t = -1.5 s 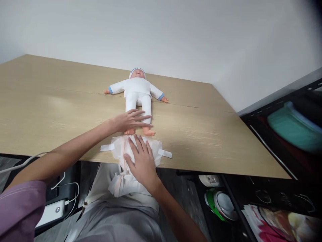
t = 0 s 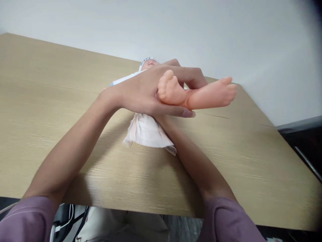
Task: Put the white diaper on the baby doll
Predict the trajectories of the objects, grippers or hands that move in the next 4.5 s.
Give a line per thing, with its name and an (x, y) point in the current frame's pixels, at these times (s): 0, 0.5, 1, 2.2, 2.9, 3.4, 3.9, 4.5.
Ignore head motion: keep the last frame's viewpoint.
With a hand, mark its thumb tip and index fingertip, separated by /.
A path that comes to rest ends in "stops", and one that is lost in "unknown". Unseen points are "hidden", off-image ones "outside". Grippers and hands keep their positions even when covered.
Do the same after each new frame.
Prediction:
white diaper with orange band: hidden (149, 127) (152, 133) (148, 129) (153, 106) (151, 101) (148, 115) (151, 126)
baby doll in white outfit: (146, 84) (152, 89) (151, 97) (147, 109) stops
left hand: (200, 114)/(198, 100) (180, 122)/(185, 105) (148, 139)/(151, 127) (131, 142)/(133, 136) (139, 86)/(137, 91) (144, 78)/(134, 89) (142, 91)/(132, 102) (170, 115)/(166, 111)

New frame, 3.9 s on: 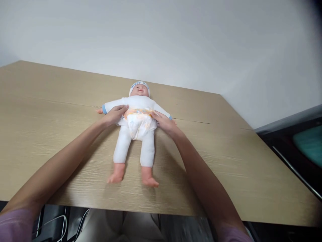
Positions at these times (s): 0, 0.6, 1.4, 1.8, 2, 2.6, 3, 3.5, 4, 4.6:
white diaper with orange band: (138, 124) (141, 133) (140, 131) (140, 131) (141, 131) (138, 131) (139, 132) (137, 130) (134, 129) (134, 130)
left hand: (132, 105)/(125, 114) (154, 123)/(152, 120) (157, 135)/(156, 121) (158, 133)/(155, 122) (157, 133)/(154, 121) (154, 133)/(156, 118) (157, 133)/(156, 113) (145, 117)/(146, 105) (128, 117)/(122, 120) (115, 124)/(110, 123)

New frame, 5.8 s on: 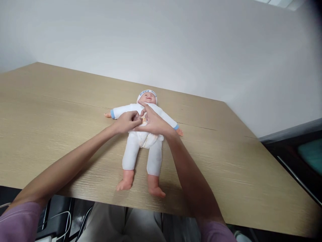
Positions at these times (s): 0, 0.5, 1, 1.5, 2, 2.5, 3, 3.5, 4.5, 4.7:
left hand: (142, 121)/(135, 122) (143, 120)/(136, 121) (143, 119)/(137, 118) (143, 151)/(136, 151) (143, 147)/(133, 148) (141, 144)/(136, 144) (141, 142)/(131, 136) (143, 143)/(136, 140) (141, 134)/(141, 135) (141, 134)/(142, 132)
right hand: (135, 129)/(136, 103) (134, 129)/(136, 103) (139, 129)/(140, 115) (150, 155)/(150, 157) (148, 150)/(147, 147) (144, 151)/(146, 145) (149, 145)/(156, 140) (148, 146)/(153, 146) (150, 139)/(154, 145) (149, 139)/(154, 145)

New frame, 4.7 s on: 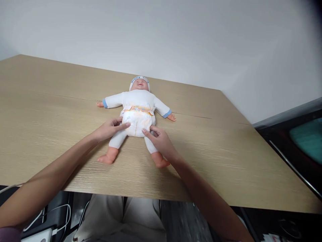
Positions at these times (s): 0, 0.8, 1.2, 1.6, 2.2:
left hand: (132, 124)/(135, 123) (131, 122)/(133, 122) (131, 122)/(132, 123) (128, 123)/(128, 124) (119, 112)/(118, 121)
right hand: (141, 129)/(147, 136) (146, 127)/(153, 135) (147, 126)/(152, 133) (147, 128)/(149, 132) (160, 120)/(160, 128)

